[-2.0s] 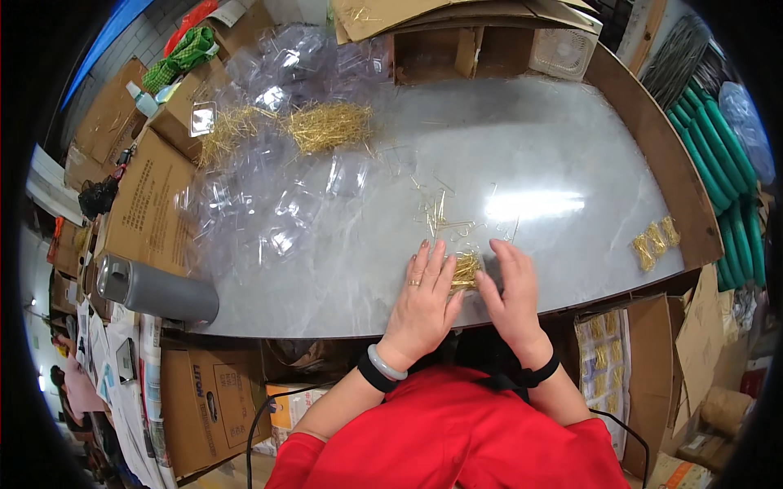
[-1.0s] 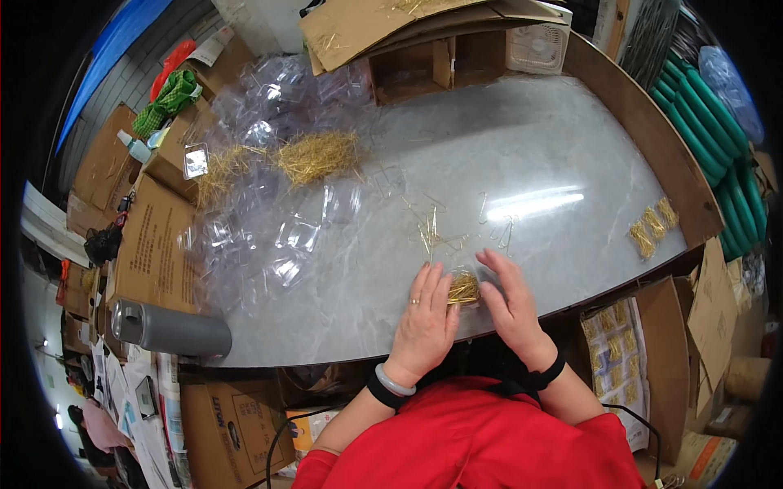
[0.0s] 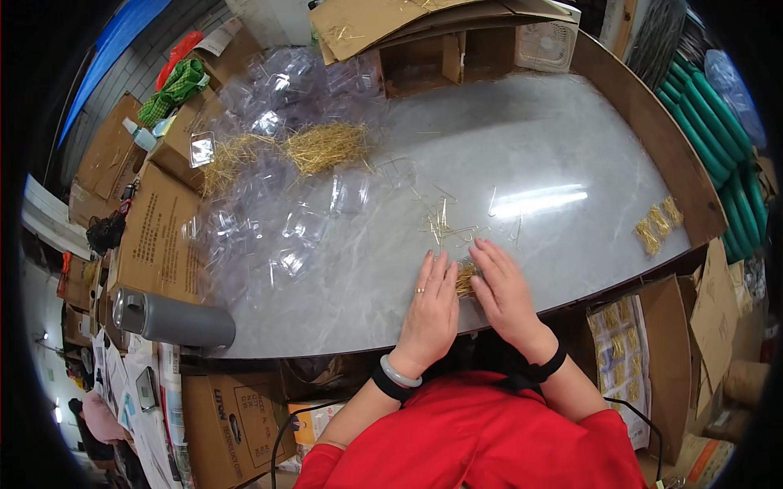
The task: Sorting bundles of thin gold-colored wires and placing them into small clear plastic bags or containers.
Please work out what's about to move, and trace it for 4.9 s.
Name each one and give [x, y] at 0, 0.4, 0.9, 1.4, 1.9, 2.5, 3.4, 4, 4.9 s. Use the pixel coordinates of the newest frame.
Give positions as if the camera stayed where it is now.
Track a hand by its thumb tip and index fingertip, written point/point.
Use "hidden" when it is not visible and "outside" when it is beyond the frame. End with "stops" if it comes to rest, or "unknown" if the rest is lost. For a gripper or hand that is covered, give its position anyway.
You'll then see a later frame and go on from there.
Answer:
clear plastic tray of gold wires: [465, 281] [465, 281] [452, 288] [477, 281] [574, 259] [631, 243] [638, 251] stops
large tangled bundle of gold wires: [327, 147] [327, 147] [327, 147] [327, 147] [327, 147] [327, 147] [311, 150] [323, 141] [336, 105]
left hand: [453, 295]/[452, 262] [472, 309]/[449, 261] [454, 326]/[433, 249] [479, 321]/[460, 262] [482, 329]/[459, 269] [488, 328]/[464, 272] [472, 307]/[433, 269] [313, 220]/[298, 196] [205, 168]/[199, 162]
right hand: [475, 280]/[472, 252] [469, 300]/[470, 261] [451, 306]/[453, 267] [479, 297]/[487, 262] [566, 278]/[590, 250] [623, 251]/[650, 230] [358, 163]/[341, 146] [352, 153]/[342, 133] [362, 98]/[362, 84]

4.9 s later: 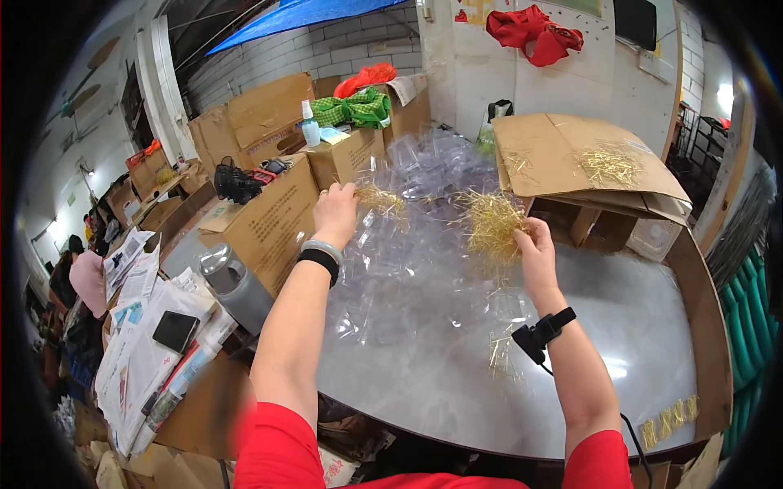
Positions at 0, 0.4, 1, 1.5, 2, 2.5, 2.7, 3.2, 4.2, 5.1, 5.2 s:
large tangled bundle of gold wires: [494, 227] [547, 240] [617, 290] [631, 278] [650, 277] [631, 273] [625, 273] [627, 259] [641, 278] [650, 283] [656, 273]
small tangled bundle of gold wires: [380, 200] [430, 182] [583, 243] [558, 300] [555, 286] [552, 250] [533, 269] [526, 245] [562, 259] [577, 275] [584, 275]
left hand: [355, 201]/[352, 191] [401, 174]/[399, 166] [567, 231]/[563, 239] [558, 273]/[559, 268] [550, 273]/[548, 267] [550, 214]/[551, 222] [540, 246]/[535, 233] [520, 222]/[517, 211] [560, 238]/[560, 237] [578, 249]/[575, 254] [579, 243]/[576, 249]
right hand: [514, 232]/[519, 219] [573, 248]/[577, 237] [648, 299]/[628, 281] [651, 273]/[640, 266] [668, 278]/[654, 266] [655, 273]/[637, 260] [649, 271]/[633, 258] [655, 266]/[635, 251] [653, 281]/[641, 269] [672, 275]/[657, 265] [670, 274]/[656, 266]

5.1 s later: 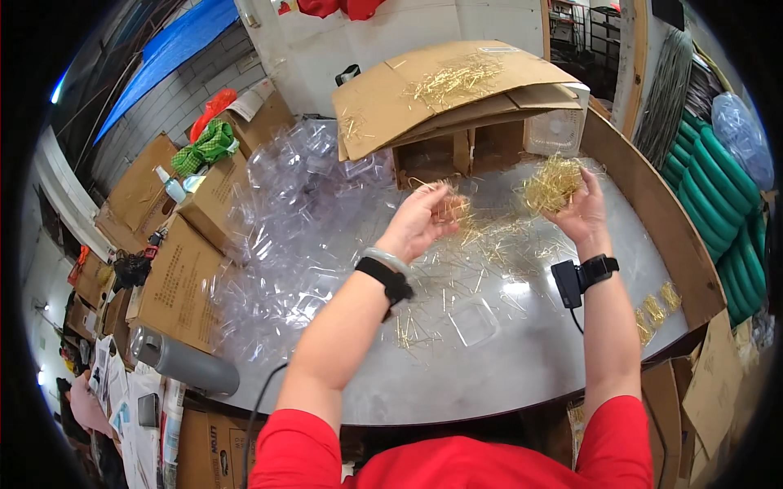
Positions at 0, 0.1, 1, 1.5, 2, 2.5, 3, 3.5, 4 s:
large tangled bundle of gold wires: [552, 185] [555, 171] [560, 182] [614, 179] [612, 183] [612, 179] [614, 149] [609, 158] [616, 150]
small tangled bundle of gold wires: [456, 210] [465, 207] [405, 270] [392, 218] [377, 234] [368, 237] stops
left hand: [443, 184]/[445, 190] [443, 177]/[445, 183] [402, 228]/[400, 219] [357, 199]/[355, 184] [354, 207]/[347, 203] [365, 221]/[362, 218] [383, 397]/[384, 383] [403, 408]/[398, 402] [406, 405]/[398, 393]
right hand: [578, 166]/[557, 162] [575, 166]/[557, 163] [576, 179]/[562, 174] [621, 179]/[609, 172] [625, 184]/[615, 180] [625, 175]/[613, 177] [635, 141]/[617, 136] [622, 145]/[612, 144] [633, 146]/[626, 147]

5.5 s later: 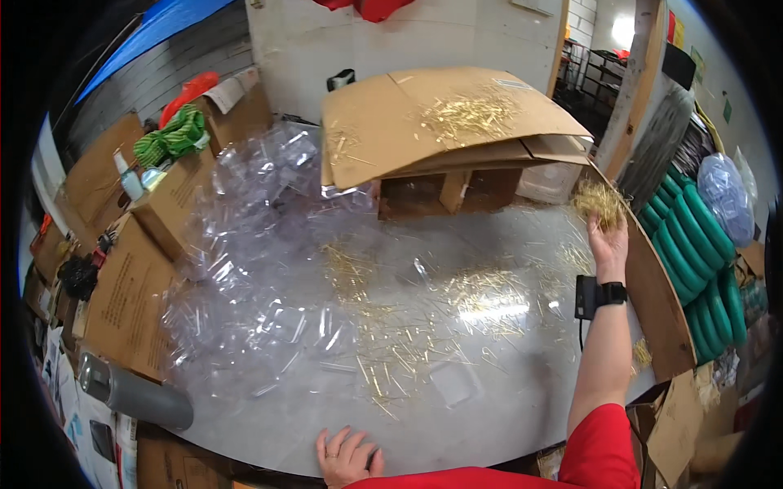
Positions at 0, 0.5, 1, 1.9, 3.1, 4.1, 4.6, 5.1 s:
large tangled bundle of gold wires: [598, 202] [593, 193] [546, 199] [544, 210] [516, 107] [525, 106] stops
left hand: [375, 453]/[368, 449] [373, 454]/[365, 450] [376, 454]/[367, 450] [384, 453]/[375, 450] [381, 450]/[372, 445] [385, 452]/[376, 442] [386, 450]/[376, 435] [370, 447]/[365, 431]
right hand: [617, 209]/[611, 204] [613, 184]/[602, 180] [562, 197]/[548, 195] [535, 220]/[534, 208] [540, 116]/[540, 111] [523, 286]/[520, 268] [631, 401]/[629, 397] [618, 389]/[609, 394]

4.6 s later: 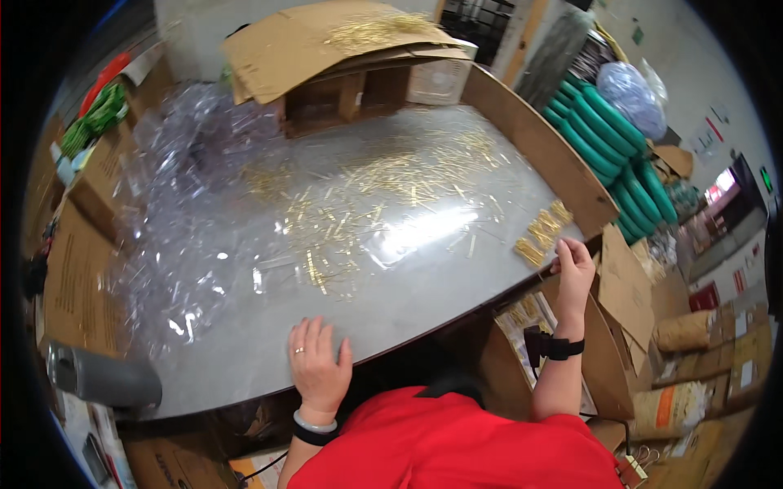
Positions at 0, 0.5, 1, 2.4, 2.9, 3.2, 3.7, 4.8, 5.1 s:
clear plastic tray of gold wires: [529, 252] [521, 254] [522, 254] [548, 295] [559, 408] [534, 437] [517, 440] hidden hidden
clear plastic tray of gold wires: [541, 235] [533, 237] [533, 236] [562, 277] [566, 399] [540, 427] [523, 434] hidden hidden
left hand: [344, 344]/[328, 328] [328, 346]/[317, 329] [325, 345]/[314, 330] [315, 342]/[306, 325] [289, 332]/[282, 313] [284, 330]/[278, 311] [283, 330]/[279, 310] [312, 348]/[305, 329] [312, 350]/[305, 331]
right hand: [561, 242]/[558, 240] [548, 249]/[541, 256] [544, 246]/[540, 253] [564, 296]/[564, 302] [567, 411]/[566, 417] [544, 437]/[543, 442] [527, 442]/[523, 446] [553, 219]/[551, 225] [551, 218]/[549, 226]

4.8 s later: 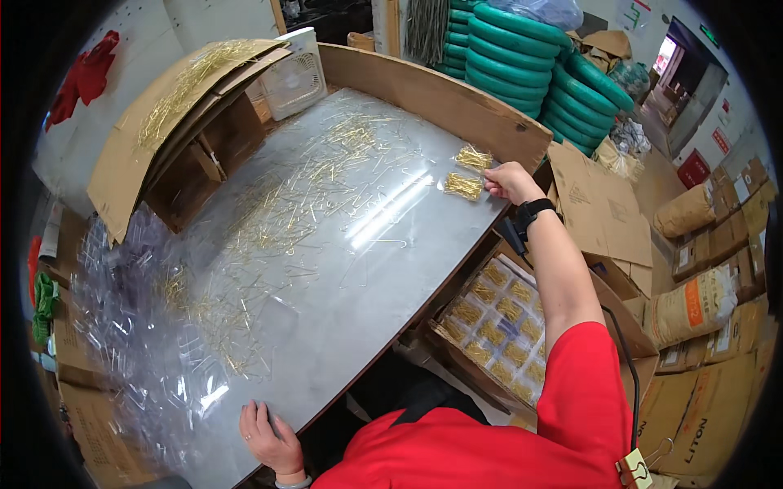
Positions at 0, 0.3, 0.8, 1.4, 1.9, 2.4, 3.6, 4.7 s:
clear plastic tray of gold wires: [462, 186] [459, 188] [468, 193] [566, 320] [572, 375] [559, 366] hidden hidden
clear plastic tray of gold wires: [472, 159] [469, 157] [478, 170] [574, 288] [583, 354] [571, 344] hidden hidden
empty clear plastic tray: hidden hidden hidden hidden hidden hidden [276, 299] [230, 361]
left hand: [272, 420]/[259, 405] [273, 421]/[259, 407] [271, 419]/[257, 406] [257, 416]/[245, 401] [244, 409]/[233, 394] [246, 414]/[234, 399] outside [248, 453]/[233, 439]
right hand: [482, 169]/[481, 177] [477, 170]/[479, 180] [486, 180]/[488, 189] [579, 307]/[581, 315] [582, 367]/[584, 372] [571, 359]/[572, 365] [275, 293]/[270, 271] [280, 361]/[256, 333]

